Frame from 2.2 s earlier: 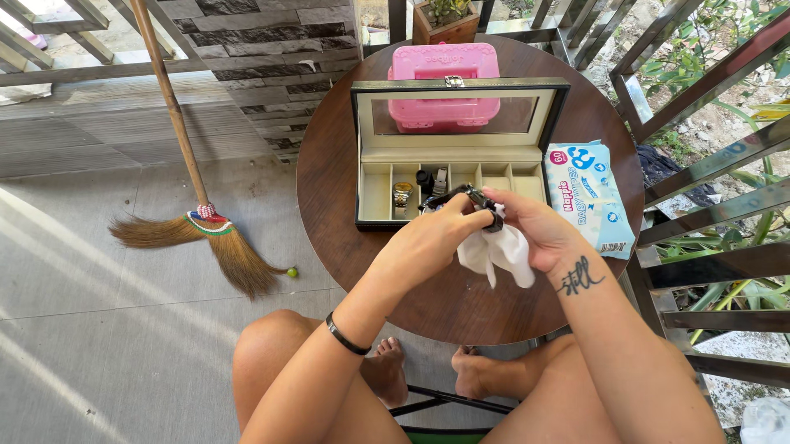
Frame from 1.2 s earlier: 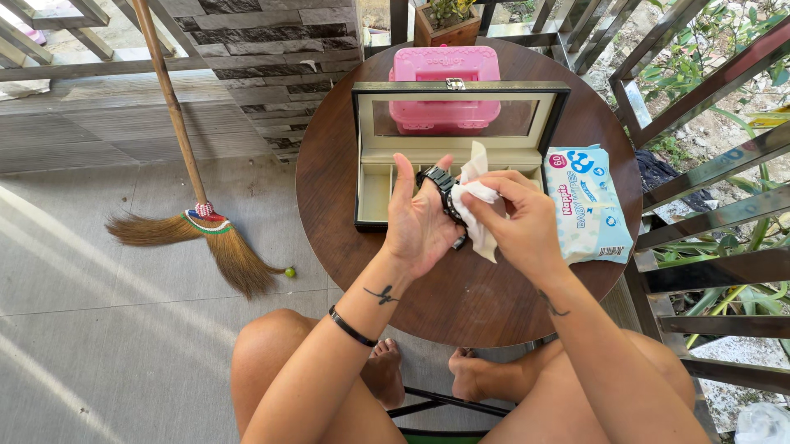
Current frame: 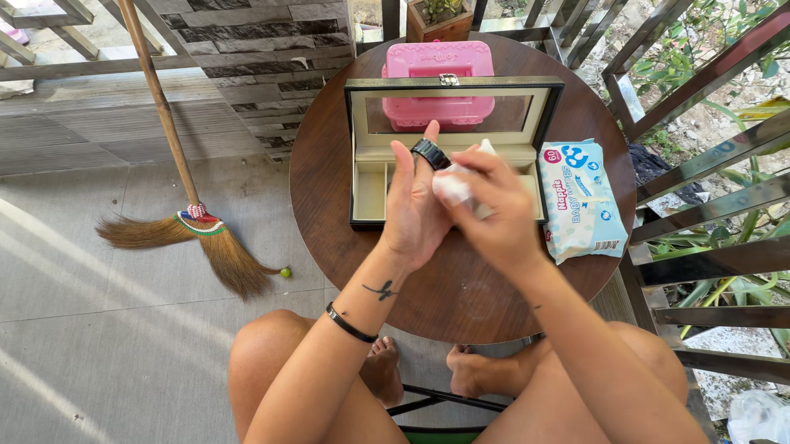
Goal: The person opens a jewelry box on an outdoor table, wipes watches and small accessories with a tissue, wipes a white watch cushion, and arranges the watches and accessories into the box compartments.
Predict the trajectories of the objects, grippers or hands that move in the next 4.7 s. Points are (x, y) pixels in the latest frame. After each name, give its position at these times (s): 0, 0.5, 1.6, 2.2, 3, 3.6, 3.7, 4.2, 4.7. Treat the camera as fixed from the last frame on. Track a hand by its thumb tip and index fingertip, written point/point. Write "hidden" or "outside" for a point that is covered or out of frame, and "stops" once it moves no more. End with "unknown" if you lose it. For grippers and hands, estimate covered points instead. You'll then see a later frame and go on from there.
black metal wristwatch: (434, 158) (450, 201) (485, 189) (478, 190) (441, 192) (438, 201) (439, 203) (433, 198) (437, 225)
white wet wipe: (458, 186) (498, 185) (495, 207) (497, 206) (499, 212) (516, 219) (518, 218) (504, 213) (458, 254)
left hand: (388, 149)/(433, 124) (403, 170)/(422, 145) (467, 213)/(476, 167) (475, 197)/(482, 181) (464, 187)/(462, 184) (421, 181)/(430, 196) (423, 186)/(431, 202) (439, 197)/(446, 194) (437, 200)/(434, 194)
right hand: (455, 194)/(455, 170) (490, 181)/(492, 169) (506, 181)/(492, 169) (485, 195)/(487, 178) (526, 165)/(492, 162) (540, 173)/(525, 163) (532, 180)/(525, 161) (501, 198)/(501, 176) (463, 260)/(448, 238)

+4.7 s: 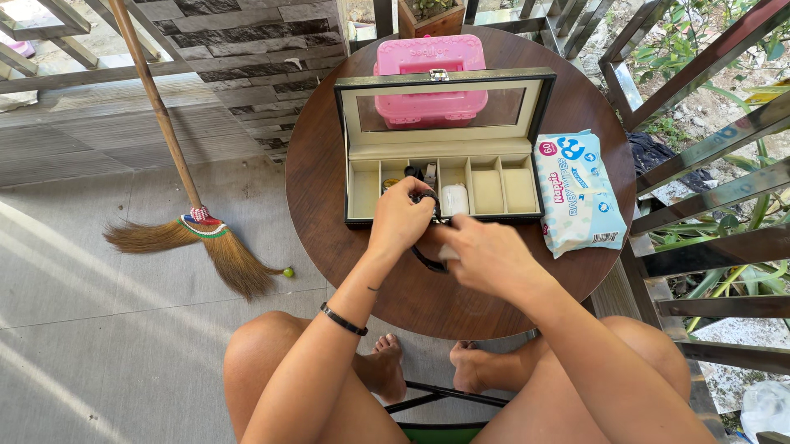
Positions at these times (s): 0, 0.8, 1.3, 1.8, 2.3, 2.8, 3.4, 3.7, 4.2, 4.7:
black metal wristwatch: (428, 222) (421, 198) (426, 182) (414, 181) (422, 184) (395, 193) (438, 189) (433, 182) (425, 178) (426, 169)
white wet wipe: (448, 250) (486, 214) (427, 222) (427, 205) (420, 212) (474, 210) (483, 206) (469, 191) (441, 187) (448, 185)
left hand: (427, 197)/(424, 191) (428, 177)/(435, 181) (403, 164)/(429, 146) (395, 166)/(426, 145) (406, 173)/(434, 154) (397, 173)/(395, 173) (393, 155)/(422, 147) (380, 150)/(413, 139) (380, 159)/(403, 145) (384, 159)/(409, 138)
right hand: (454, 256)/(438, 235) (472, 198)/(471, 175) (432, 219)/(425, 199) (431, 217)/(421, 193) (433, 220)/(419, 194) (472, 199)/(455, 183) (490, 182)/(475, 165) (454, 189)/(455, 177) (440, 200)/(437, 190) (435, 210)/(433, 198)

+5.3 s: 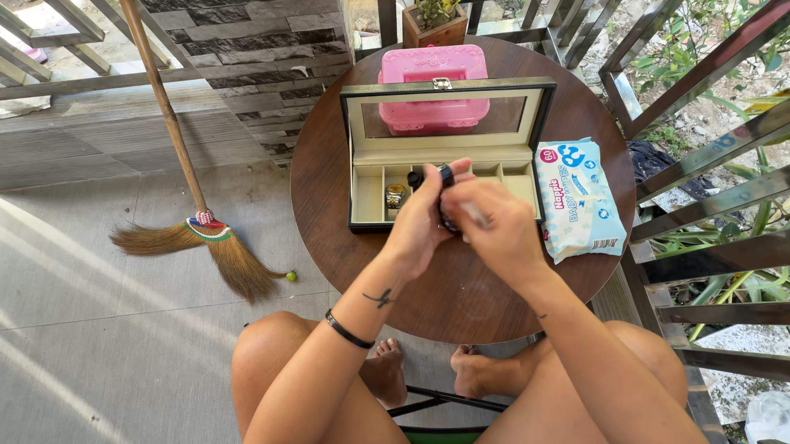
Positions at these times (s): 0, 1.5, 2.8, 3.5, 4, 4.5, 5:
black metal wristwatch: (446, 195) (442, 186) (450, 219) (447, 213) (441, 207) (432, 186) (453, 210)
white wet wipe: (473, 215) (474, 212) (454, 202) (479, 203) (467, 205) (457, 213) (475, 192)
left hand: (425, 169)/(459, 156) (409, 150)/(469, 147) (397, 166)/(476, 168) (381, 161)/(466, 159) (375, 162)/(453, 157) (371, 160)/(455, 150) (470, 249)/(484, 183)
right hand: (456, 202)/(460, 182) (455, 207)/(461, 192) (453, 208)/(450, 197) (469, 209)/(463, 196) (447, 209)/(448, 198) (451, 211)/(448, 198) (460, 195)/(467, 186)

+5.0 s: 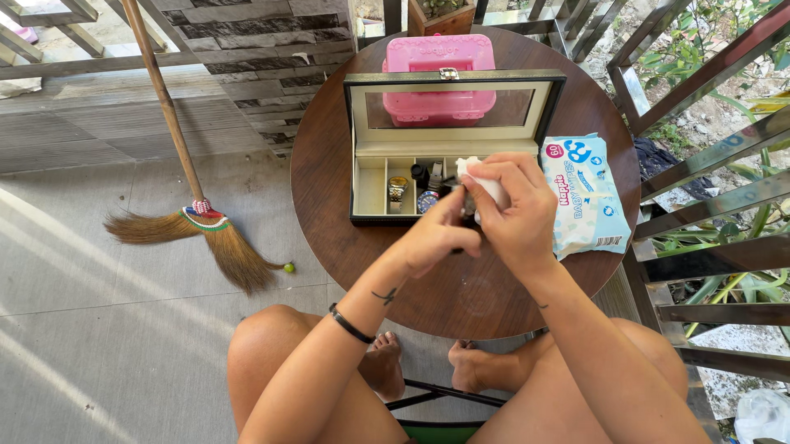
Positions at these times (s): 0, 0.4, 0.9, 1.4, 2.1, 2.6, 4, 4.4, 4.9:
black metal wristwatch: (459, 203) (455, 189) (438, 181) (440, 175) (468, 200) (476, 210) (459, 203) (469, 188) (456, 212)
white wet wipe: (483, 185) (499, 246) (493, 251) (464, 212) (475, 183) (493, 180) (517, 252) (522, 234) (479, 204)
left hand: (476, 243)/(491, 176) (481, 232)/(486, 166) (359, 135)/(446, 144) (385, 148)/(472, 151) (406, 155)/(487, 156) (429, 171)/(497, 175) (486, 286)/(472, 254) (481, 228)/(488, 197) (411, 164)/(453, 160)
right hand: (467, 188)/(474, 179) (475, 219)/(477, 208) (471, 230)/(470, 225) (456, 200)/(460, 189) (476, 192)/(476, 181) (478, 185)/(483, 176) (483, 224)/(484, 219) (490, 207)/(495, 196) (465, 201)/(466, 187)

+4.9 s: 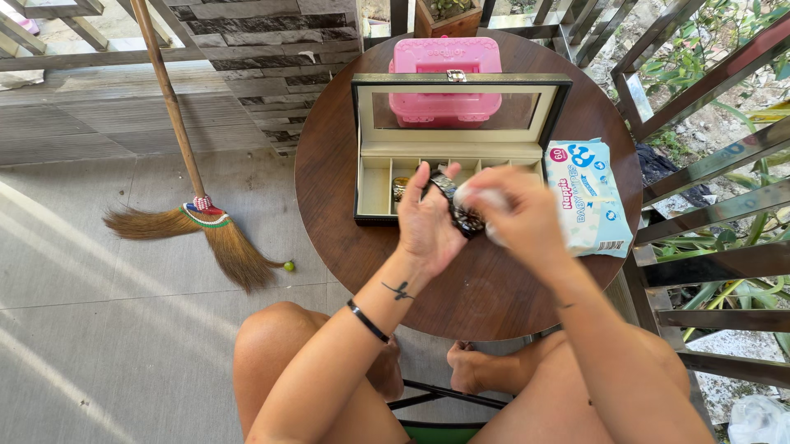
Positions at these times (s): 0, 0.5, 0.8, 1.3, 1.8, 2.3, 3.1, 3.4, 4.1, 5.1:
black metal wristwatch: (462, 212) (444, 199) (444, 199) (429, 189) (423, 197) (443, 203) (433, 176) (449, 178) (457, 187) (435, 178)
white wet wipe: (486, 205) (455, 220) (459, 215) (532, 227) (546, 213) (538, 226) (525, 202) (539, 170) (539, 157) (532, 182)
cream watch cushion: (500, 187) (500, 187) (500, 187) (496, 194) (505, 186) (485, 164) (488, 151) (501, 167) (500, 174) (503, 174)
left hand: (419, 164)/(459, 161) (403, 162)/(443, 162) (390, 154)/(442, 151) (391, 140)/(430, 125) (417, 151)/(431, 139) (462, 170)/(463, 153) (472, 178)/(458, 126) (497, 195)/(490, 147) (505, 201)/(495, 169) (478, 196)/(486, 163)
right hand: (472, 201)/(474, 187) (463, 215)/(451, 206) (465, 225)/(454, 216) (491, 221)/(489, 167) (506, 207)/(515, 165) (502, 215)/(524, 163) (530, 170)/(530, 156) (558, 140)/(565, 125) (554, 145)/(546, 142) (560, 144)/(533, 139)

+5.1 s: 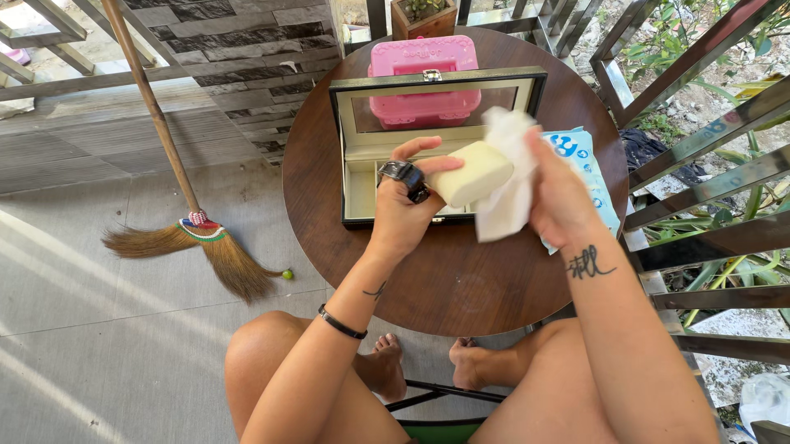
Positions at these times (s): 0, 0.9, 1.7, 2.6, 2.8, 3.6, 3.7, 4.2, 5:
black metal wristwatch: (407, 180) (416, 183) (405, 204) (422, 209) (434, 216) (430, 220) (424, 218) (422, 223) (452, 265)
white wet wipe: (506, 179) (459, 160) (460, 188) (493, 159) (474, 168) (450, 169) (429, 158) (481, 160) (559, 183)
cream watch cushion: (472, 173) (448, 172) (418, 163) (434, 165) (439, 168) (441, 150) (433, 148) (437, 163) (532, 156)
left hand: (452, 196)/(456, 163) (465, 196)/(447, 173) (403, 153)/(422, 158) (415, 170)/(422, 159) (432, 169)/(451, 164) (413, 162)/(447, 168) (402, 159)/(438, 161) (407, 160)/(438, 172) (466, 250)/(450, 239)
right hand: (530, 139)/(504, 136) (444, 188)/(439, 172) (461, 196)/(448, 176) (512, 164)/(499, 146) (470, 183)/(473, 143) (444, 202)/(429, 169) (442, 195)/(424, 166) (509, 178)/(492, 149) (534, 145)/(555, 120)

